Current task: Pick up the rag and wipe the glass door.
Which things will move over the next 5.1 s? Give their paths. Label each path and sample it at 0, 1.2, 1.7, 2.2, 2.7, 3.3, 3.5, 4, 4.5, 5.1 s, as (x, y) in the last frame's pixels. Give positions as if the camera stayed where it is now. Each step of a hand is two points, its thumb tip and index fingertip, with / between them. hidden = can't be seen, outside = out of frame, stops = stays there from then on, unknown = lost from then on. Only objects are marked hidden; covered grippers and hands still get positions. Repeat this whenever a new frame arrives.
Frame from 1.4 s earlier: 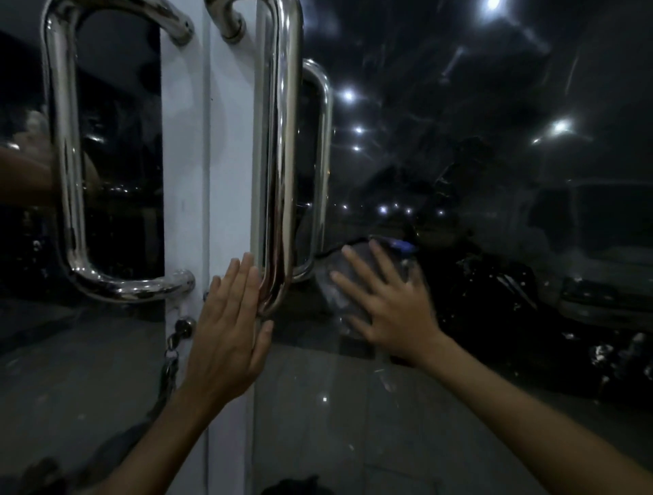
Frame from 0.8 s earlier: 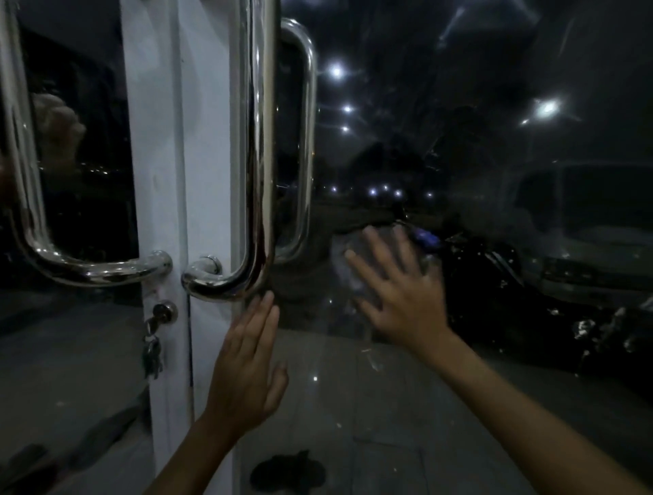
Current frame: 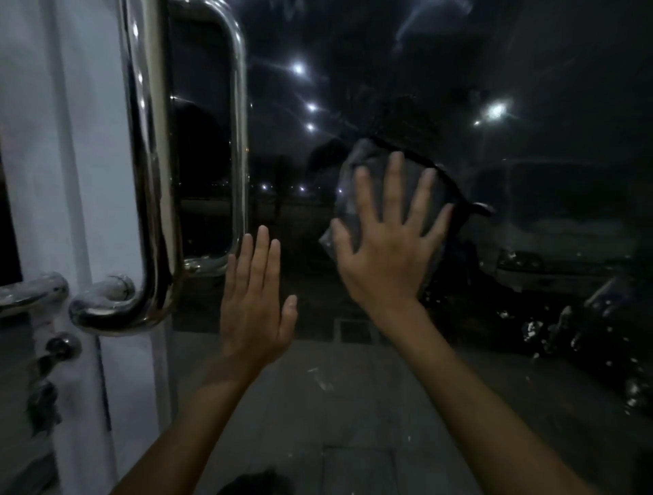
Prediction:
gray and blue cleaning rag: (393, 216) (538, 279) (537, 341) (581, 292) (644, 255) outside outside outside outside outside
left hand: (292, 290)/(272, 236) (378, 279)/(365, 219) (434, 279)/(421, 215) (482, 289)/(485, 228) (493, 294)/(497, 233) (556, 306)/(566, 244) (568, 346)/(584, 288) (569, 321)/(577, 263) (544, 377)/(558, 319) (539, 390)/(550, 332)
right hand: (337, 221)/(364, 166) (482, 285)/(500, 238) (476, 338)/(499, 295) (519, 289)/(557, 245) (586, 237)/(637, 196) outside outside outside outside (614, 415)/outside

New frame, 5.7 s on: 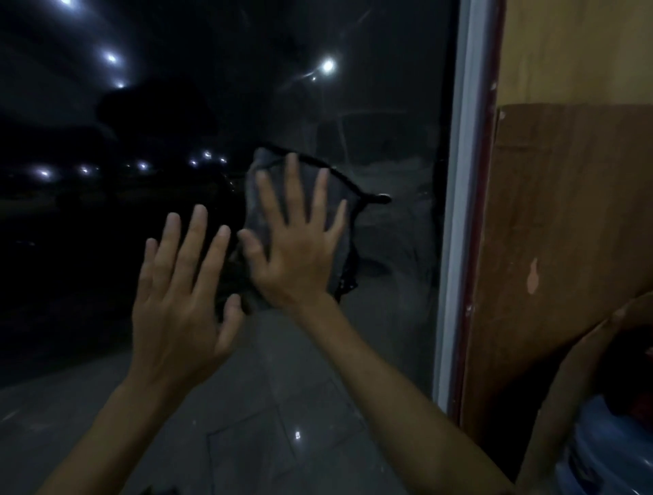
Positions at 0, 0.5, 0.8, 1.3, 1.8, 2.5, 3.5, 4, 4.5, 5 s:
gray and blue cleaning rag: (299, 217) (273, 281) (347, 282) (92, 360) outside outside (24, 398) (28, 396) (190, 307) (266, 331)
left hand: (231, 288)/(216, 220) (143, 296)/(108, 226) (86, 341)/(51, 276) outside outside outside outside outside outside (109, 410)/(67, 360)
right hand: (239, 222)/(264, 171) (229, 290)/(252, 235) (319, 255)/(361, 238) (19, 398)/outside outside outside outside outside (130, 312)/(153, 254) (221, 346)/(215, 302)

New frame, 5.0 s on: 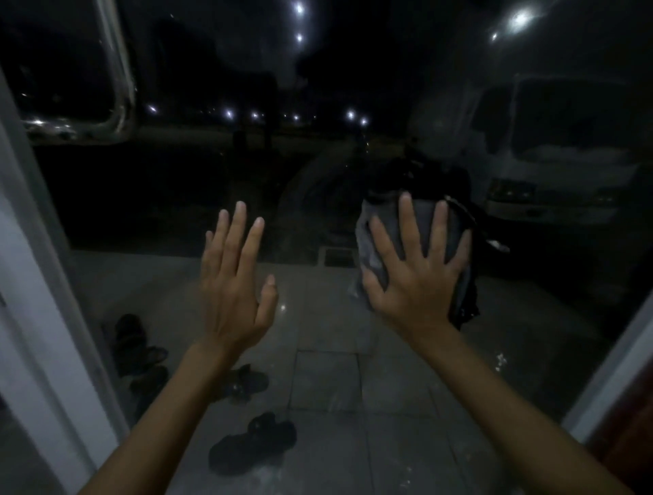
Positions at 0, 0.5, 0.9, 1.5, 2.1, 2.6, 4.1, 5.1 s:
gray and blue cleaning rag: (416, 255) (402, 298) (345, 272) (462, 236) (563, 248) (527, 385) (521, 393) (294, 332)
left hand: (272, 268)/(255, 214) (274, 272)/(257, 220) (273, 272)/(258, 220) (272, 276)/(259, 221) (346, 271)/(335, 208) (402, 348)/(408, 299) (410, 369)/(417, 321) (243, 368)/(218, 317)
right hand: (366, 255)/(377, 207) (364, 305)/(362, 261) (301, 274)/(303, 227) (412, 225)/(444, 175) (521, 232)/(567, 188) (493, 369)/(525, 339) (497, 371)/(537, 348) (246, 347)/(247, 301)

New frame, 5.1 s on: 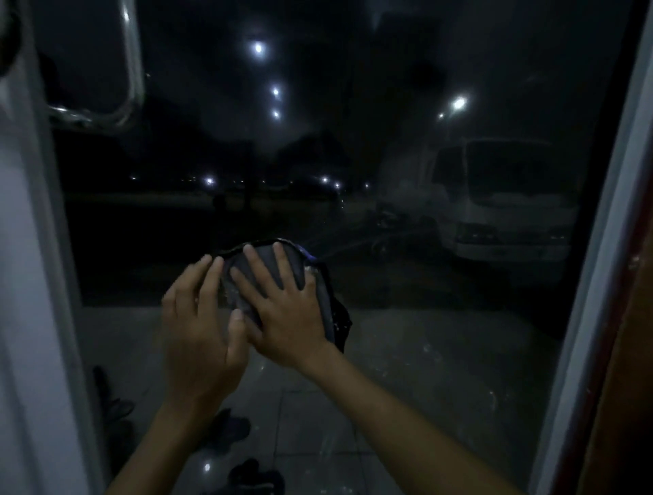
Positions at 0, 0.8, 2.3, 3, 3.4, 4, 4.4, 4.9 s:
gray and blue cleaning rag: (283, 296) (323, 285) (168, 264) (146, 226) (211, 240) (137, 218) (308, 282) (367, 259)
left hand: (236, 305)/(212, 259) (347, 296)/(351, 256) (189, 269)/(172, 258) (187, 221)/(107, 186) (244, 248)/(220, 199) (175, 206)/(96, 189) (337, 296)/(322, 252) (395, 276)/(395, 224)
right hand: (236, 310)/(237, 266) (403, 283)/(399, 249) (281, 290)/(275, 254) (326, 271)/(332, 218) (324, 271)/(328, 222) (373, 261)/(377, 213) (442, 283)/(455, 238) (507, 313)/(520, 268)

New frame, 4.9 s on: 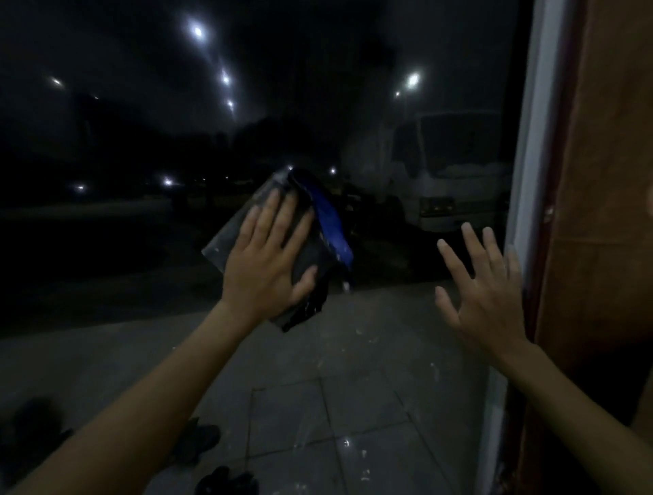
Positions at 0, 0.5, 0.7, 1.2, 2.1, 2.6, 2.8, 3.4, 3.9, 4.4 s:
gray and blue cleaning rag: (282, 245) (364, 352) (364, 359) (398, 287) (435, 326) (417, 427) (439, 344) (436, 431) (402, 316) (376, 388)
left hand: (316, 259)/(307, 202) (374, 367)/(392, 324) (374, 374)/(394, 332) (427, 310)/(433, 266) (452, 348)/(467, 311) (420, 435)/(433, 404) (449, 364)/(462, 329) (436, 442)/(449, 412) (416, 344)/(429, 303) (384, 403)/(403, 369)
right hand: (437, 283)/(445, 235) (429, 313)/(439, 267) (455, 325)/(460, 281) (503, 330)/(516, 289) (502, 376)/(515, 341) (491, 452)/(501, 408) (527, 445)/(539, 400) (501, 452)/(512, 407) (476, 414)/(491, 369) (429, 422)/(440, 378)

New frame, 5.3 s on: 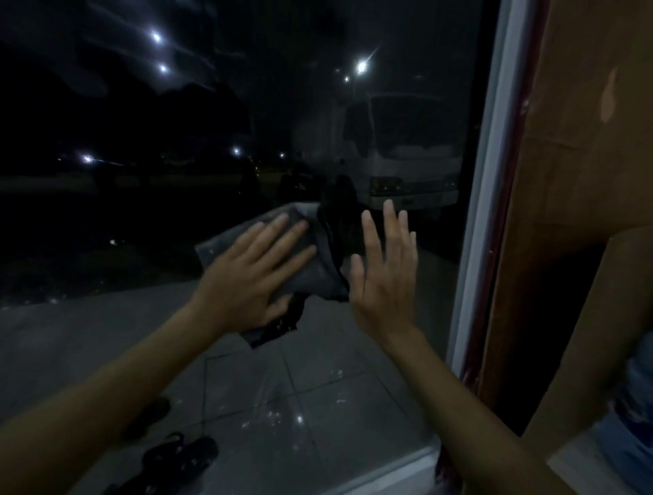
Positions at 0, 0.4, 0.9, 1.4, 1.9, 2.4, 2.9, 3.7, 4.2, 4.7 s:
gray and blue cleaning rag: (276, 265) (258, 267) (215, 264) (197, 310) (34, 217) (79, 262) outside outside outside outside
left hand: (291, 285)/(311, 238) (283, 288)/(286, 240) (239, 278)/(243, 226) (221, 325)/(220, 284) (78, 213)/(23, 161) (123, 281)/(113, 230) outside outside (17, 421)/outside (11, 379)/outside
right hand: (359, 251)/(373, 209) (325, 272)/(347, 224) (308, 248)/(323, 204) (264, 261)/(268, 213) (206, 238)/(195, 178) (141, 239)/(152, 183) (132, 253)/(119, 185) (150, 267)/(136, 206) (157, 325)/(146, 269) (106, 377)/(94, 319)

